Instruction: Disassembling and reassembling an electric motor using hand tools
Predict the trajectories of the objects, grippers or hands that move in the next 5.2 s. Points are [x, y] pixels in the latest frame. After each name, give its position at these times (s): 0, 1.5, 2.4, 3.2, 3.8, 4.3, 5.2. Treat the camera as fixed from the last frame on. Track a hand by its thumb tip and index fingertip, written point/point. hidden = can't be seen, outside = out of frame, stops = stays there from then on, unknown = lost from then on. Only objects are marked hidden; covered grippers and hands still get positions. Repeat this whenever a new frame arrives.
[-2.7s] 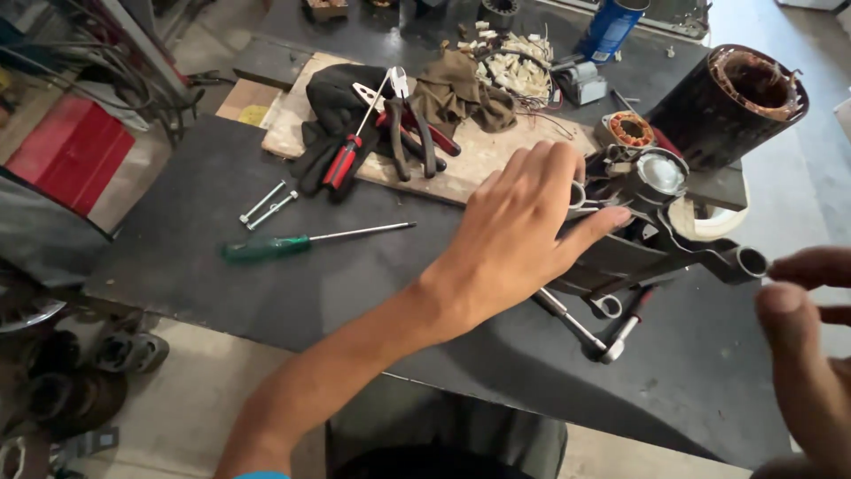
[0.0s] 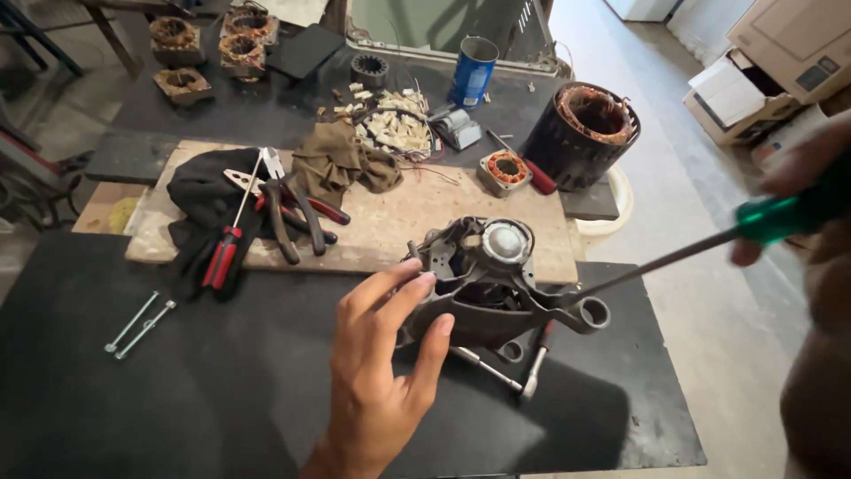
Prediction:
electric motor: [485, 286] [526, 361] [494, 381] [528, 391] [537, 383] [535, 382] [491, 374]
green-handled screwdriver: [745, 230] [666, 436] outside outside outside outside hidden
left hand: [442, 320]/[427, 284] [491, 338]/[472, 344] [504, 469]/[480, 398] [503, 464]/[482, 402] [503, 458]/[484, 399] [504, 458]/[481, 399] [545, 476]/[527, 393]
right hand: [850, 188]/[783, 159] [739, 468]/[723, 398] outside outside outside outside unknown

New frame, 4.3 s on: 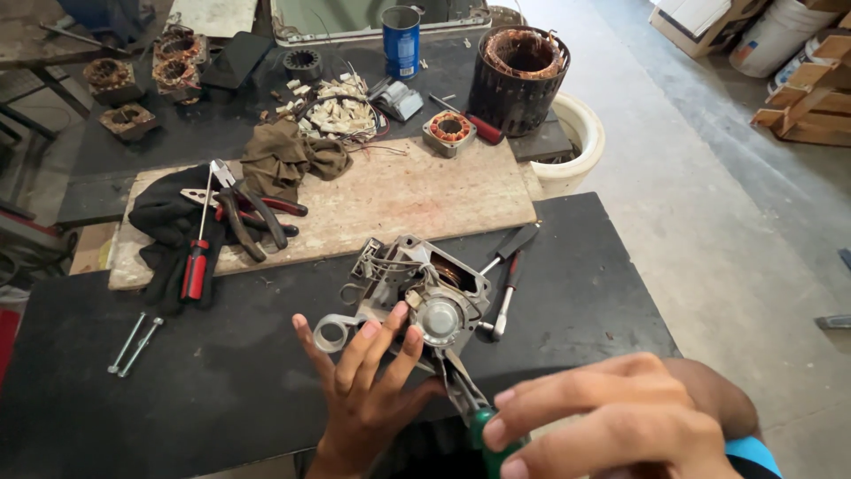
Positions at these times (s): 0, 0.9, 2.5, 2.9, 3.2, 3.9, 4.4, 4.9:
electric motor: [419, 301] [389, 304] [369, 305] [369, 310] [353, 350] [324, 409] [305, 410] [305, 410]
green-handled screwdriver: [481, 419] hidden [556, 407] [525, 428] [481, 456] outside outside outside
left hand: [452, 383]/[420, 336] [479, 388]/[446, 319] [474, 393]/[432, 323] [471, 384]/[455, 348] [439, 397]/[402, 351] [298, 403]/[256, 366] [269, 421]/[219, 384] outside

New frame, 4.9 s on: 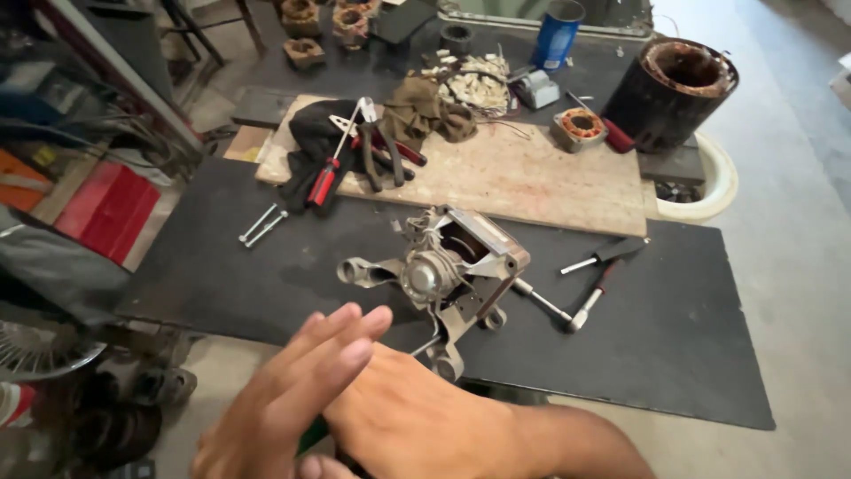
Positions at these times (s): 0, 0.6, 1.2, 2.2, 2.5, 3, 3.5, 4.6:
electric motor: [449, 270] [440, 274] [390, 312] [350, 303] [415, 293] [465, 294] stops
green-handled screwdriver: [319, 423] [347, 395] [295, 428] [234, 359] [283, 315] [320, 322] [323, 324] [319, 331]
ratchet wrench with red and black handle: [592, 298] [592, 298] [592, 298] [592, 298] [592, 298] [592, 298] [603, 302] [628, 303]
silver deep socket: [523, 286] [523, 286] [523, 286] [523, 286] [523, 286] [523, 286] [523, 286] [543, 337]
left hand: [313, 463]/[362, 340] [300, 442]/[299, 364] [189, 429]/[218, 405] [144, 306]/[188, 312] [232, 251]/[267, 266] [300, 285]/[304, 311] [298, 271]/[311, 320] [295, 285]/[305, 318]
right hand: [317, 450]/[310, 400] [491, 308]/[420, 213] [437, 360]/[379, 268] [376, 361]/[333, 257] [428, 352]/[401, 250] [535, 265]/[539, 220] [598, 292]/[620, 297] [608, 294]/[608, 266]

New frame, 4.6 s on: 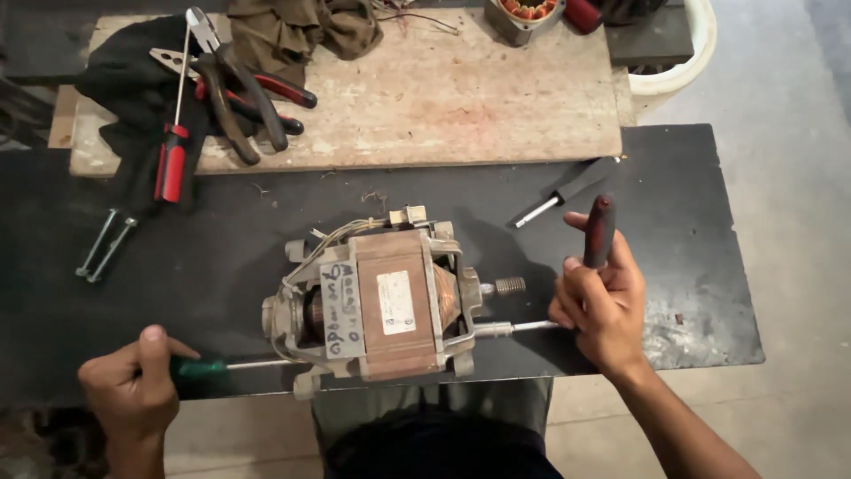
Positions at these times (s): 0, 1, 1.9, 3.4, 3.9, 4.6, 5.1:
green-handled screwdriver: [215, 367] [219, 372] [219, 374] [230, 377] [228, 377] [227, 376] [211, 378]
ratchet wrench with red and black handle: [594, 259] [563, 268] [552, 362] [560, 334] [558, 313] [568, 317] [567, 293]
silver deep socket: [492, 329] [479, 332] [458, 337] [467, 336] [473, 331] [482, 331] [491, 341]
left hand: [155, 326]/[194, 352] [162, 317]/[196, 351] [164, 341]/[180, 379] [175, 337]/[178, 387] [170, 339]/[192, 365] [168, 340]/[200, 356] [154, 350]/[159, 394]
right hand: [569, 262]/[567, 221] [536, 273]/[547, 268] [608, 440]/[592, 441] [566, 369]/[608, 386] [587, 243]/[601, 294] [574, 246]/[597, 285] [580, 232]/[568, 259]

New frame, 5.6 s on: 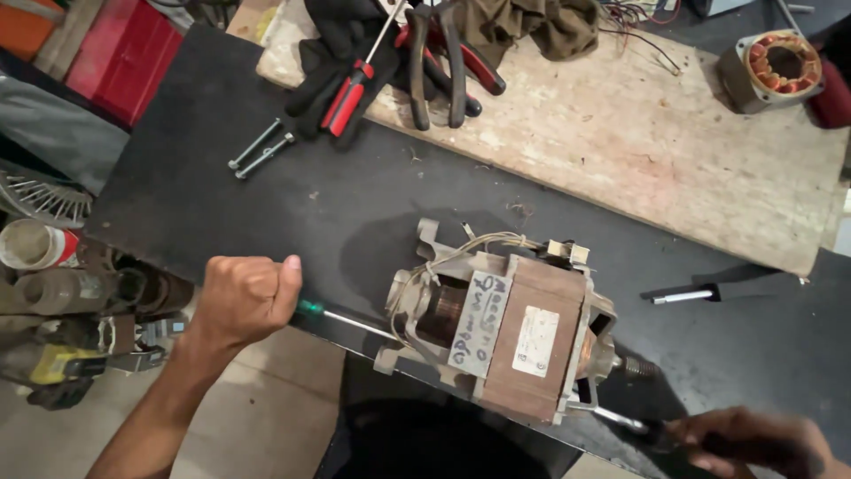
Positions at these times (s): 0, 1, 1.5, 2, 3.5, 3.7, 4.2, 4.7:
ratchet wrench with red and black handle: [698, 440] [660, 432] [705, 459] [733, 465] [706, 425] [719, 464] [710, 454] [679, 430]
silver deep socket: [581, 406] [572, 406] [573, 395] [577, 402] [566, 390] [573, 395] [564, 398] [573, 394]
right hand: [687, 460]/[685, 439] outside/[637, 471] outside/[669, 472] [688, 456]/[687, 467] [672, 402]/[659, 410] [677, 449]/[668, 447] [676, 453]/[659, 425] outside/[641, 458]

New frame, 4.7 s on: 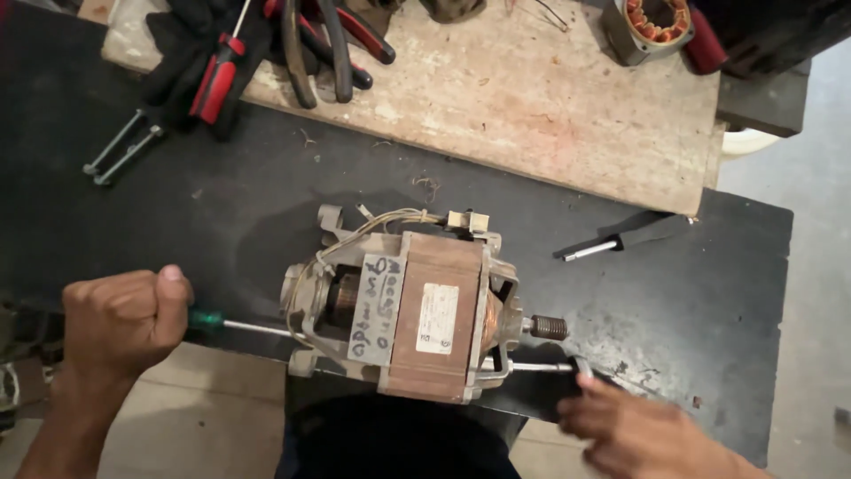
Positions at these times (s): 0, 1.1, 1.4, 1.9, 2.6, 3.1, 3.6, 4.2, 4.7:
green-handled screwdriver: [213, 321] [214, 320] [213, 324] [211, 317] [195, 314] [200, 311] [203, 316] [198, 316] [190, 314]
ratchet wrench with red and black handle: [589, 383] [581, 397] [576, 406] [630, 432] [625, 442] [642, 334] [618, 301] stops
silver deep socket: [497, 365] [510, 365] [500, 369] [496, 372] [494, 370] [496, 372] [496, 372] [525, 346] [509, 367]
left hand: [167, 268]/[158, 325] [167, 271]/[145, 326] [174, 276]/[137, 327] [177, 268]/[153, 316] [157, 260]/[166, 295] [163, 261]/[176, 288] [160, 265]/[165, 297] [158, 262]/[170, 294] [154, 260]/[165, 289]
right hand: [584, 450]/[561, 416] [583, 455]/[561, 421] [570, 452]/[557, 454] [595, 430]/[584, 424] [589, 413]/[566, 394] [612, 362]/[619, 329] [573, 365]/[599, 367] [559, 375]/[544, 345] [523, 377]/[522, 354]

